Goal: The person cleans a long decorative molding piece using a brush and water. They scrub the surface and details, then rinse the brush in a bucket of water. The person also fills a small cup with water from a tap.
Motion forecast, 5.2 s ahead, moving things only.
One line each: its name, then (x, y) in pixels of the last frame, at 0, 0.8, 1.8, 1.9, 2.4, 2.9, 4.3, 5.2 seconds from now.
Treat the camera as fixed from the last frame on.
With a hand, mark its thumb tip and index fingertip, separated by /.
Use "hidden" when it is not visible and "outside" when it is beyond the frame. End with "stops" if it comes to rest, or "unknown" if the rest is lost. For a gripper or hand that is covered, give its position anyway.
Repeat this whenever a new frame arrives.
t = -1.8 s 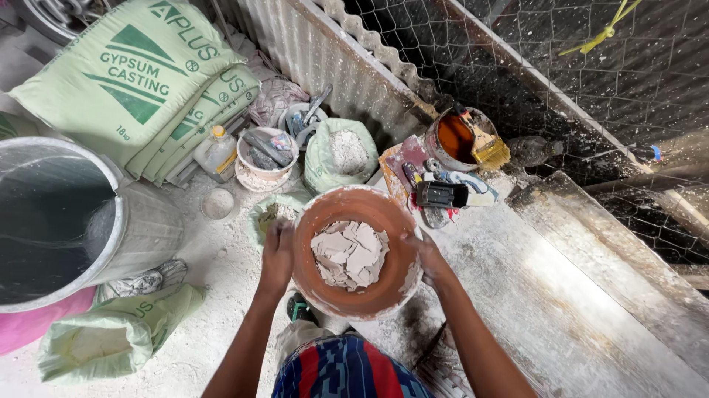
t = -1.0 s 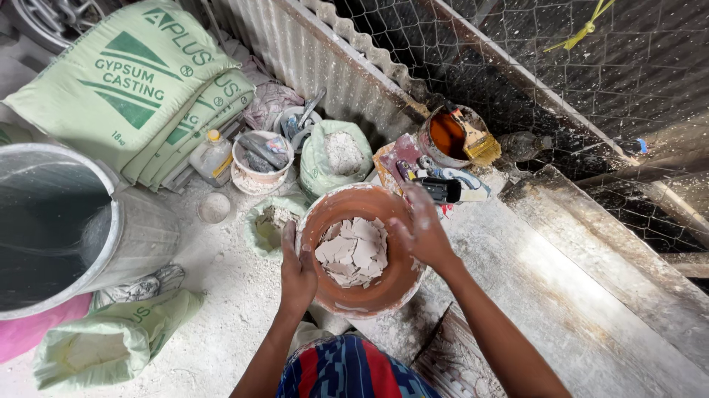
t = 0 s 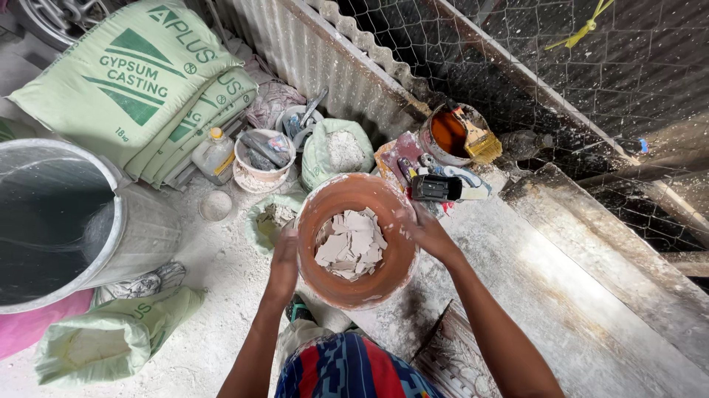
orange plastic pot: (356, 241) (376, 272) (251, 230) (251, 227) (259, 197) (276, 187) (400, 256) (396, 292)
left hand: (289, 230)/(285, 224) (329, 254)/(353, 257) (186, 243)/(211, 242) (185, 234)/(211, 227) (219, 205)/(209, 185) (332, 215)/(315, 167) (363, 189)/(359, 179) (470, 134)/(469, 127)
right hand: (399, 216)/(407, 200) (424, 247)/(394, 235) (304, 201)/(284, 215) (304, 201)/(290, 213) (318, 184)/(304, 194) (344, 188)/(318, 178) (446, 292)/(464, 271) (452, 308)/(453, 305)

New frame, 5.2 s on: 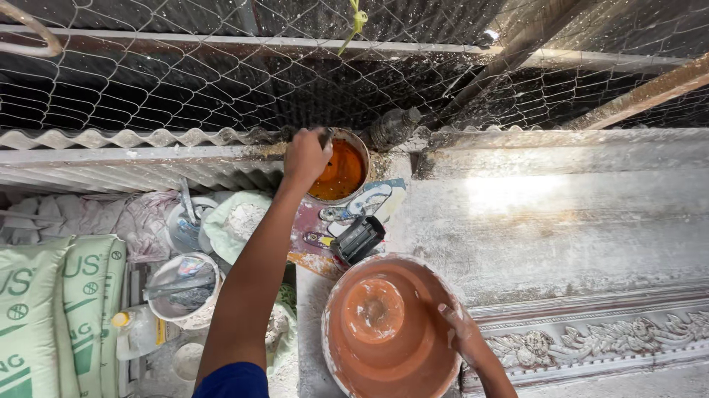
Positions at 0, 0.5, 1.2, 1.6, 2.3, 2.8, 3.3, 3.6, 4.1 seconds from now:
orange plastic pot: (391, 327) (392, 322) (324, 324) (316, 325) (314, 319) (322, 317) (322, 305) (334, 319) (320, 304)
wide paintbrush with yellow bristles: (322, 138) (332, 149) (315, 343) (308, 329) (332, 350) (315, 330) (334, 360) (333, 315) (309, 332)
left hand: (331, 143)/(324, 135) (336, 161)/(333, 144) (326, 343)/(318, 326) (305, 322)/(297, 320) (351, 340)/(344, 330) (328, 320)/(323, 312) (327, 351)/(323, 338) (328, 328)/(320, 324) (321, 331)/(314, 320)
right hand: (444, 306)/(441, 289) (442, 302)/(439, 291) (384, 329)/(371, 277) (380, 325)/(358, 290) (382, 337)/(370, 283) (379, 354)/(386, 302) (376, 342)/(375, 313) (396, 334)/(380, 283) (372, 342)/(369, 317)

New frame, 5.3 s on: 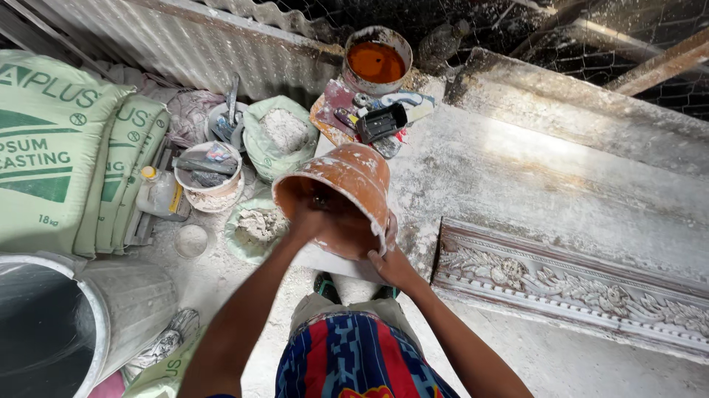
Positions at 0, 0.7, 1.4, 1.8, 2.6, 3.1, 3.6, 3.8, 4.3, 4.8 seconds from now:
orange plastic pot: (336, 201) (347, 199) (355, 206) (349, 214) (346, 215) (345, 216) (406, 286) (439, 314) (519, 386) outside
wide paintbrush with yellow bristles: (319, 201) (340, 234) (330, 232) (352, 218) (360, 203) (356, 234) (391, 66) (395, 66) hidden hidden
left hand: (339, 211)/(337, 211) (356, 238)/(351, 227) (325, 227)/(326, 208) (376, 220)/(374, 201) (355, 207)/(346, 212) (348, 235)/(343, 225) (405, 70)/(399, 59) (405, 65)/(404, 58) (559, 296)/(560, 302) outside
right hand: (373, 254)/(396, 212) (386, 241)/(398, 201) (393, 254)/(406, 224) (400, 215)/(413, 191) (373, 177)/(360, 165) (369, 175)/(357, 163) (448, 318)/(449, 313) (475, 358)/(477, 341) outside outside

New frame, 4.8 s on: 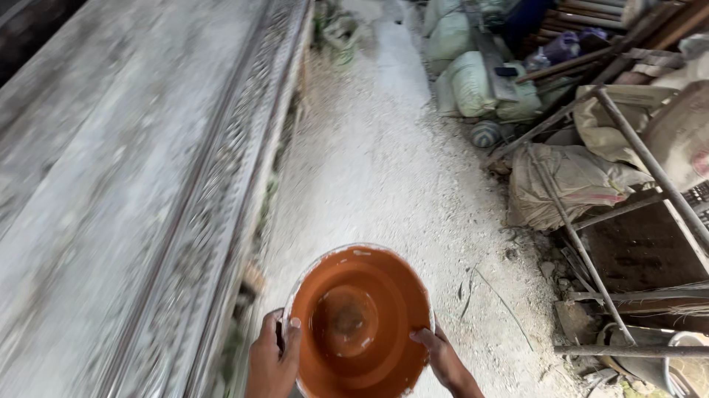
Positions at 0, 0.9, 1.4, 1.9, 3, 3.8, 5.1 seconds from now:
orange plastic pot: (359, 322) (432, 82) (432, 8) outside outside outside outside
left hand: (296, 322)/(286, 314) (408, 43)/(401, 48) outside outside outside outside outside
right hand: (417, 331)/(408, 318) (462, 104)/(458, 107) (459, 27)/(451, 35) outside outside outside outside

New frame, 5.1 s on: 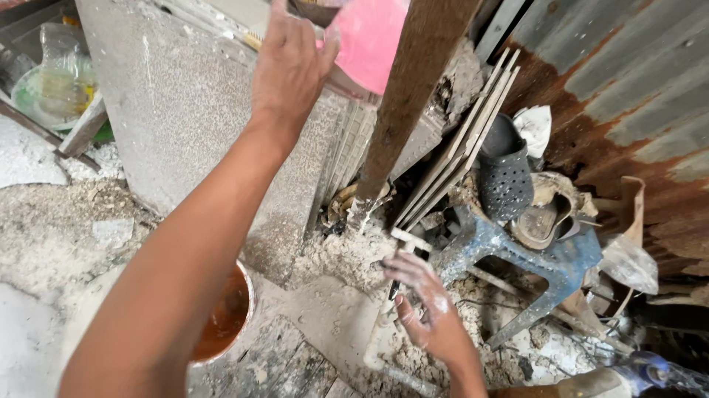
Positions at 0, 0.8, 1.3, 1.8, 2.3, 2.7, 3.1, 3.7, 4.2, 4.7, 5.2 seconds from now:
pink plastic water dipper: (368, 42) (359, 275) (357, 266) (357, 269) (355, 270) (357, 271) (355, 273) (352, 271) stops
black tap lever: (395, 287) (392, 259) (388, 248) (389, 250) stops
left hand: (296, 69)/(325, 30) (346, 314)/(340, 319) (345, 297)/(340, 305) (344, 298)/(338, 309) (339, 297)/(335, 309) (338, 296)/(336, 307) (338, 297)/(333, 315) (337, 295)/(332, 308) (334, 296)/(334, 309) stops
right hand: (395, 299)/(387, 278) (380, 252)/(381, 241) (399, 248)/(396, 237) (400, 258)/(392, 244) (400, 261)/(388, 246) (401, 263)/(390, 248) stops

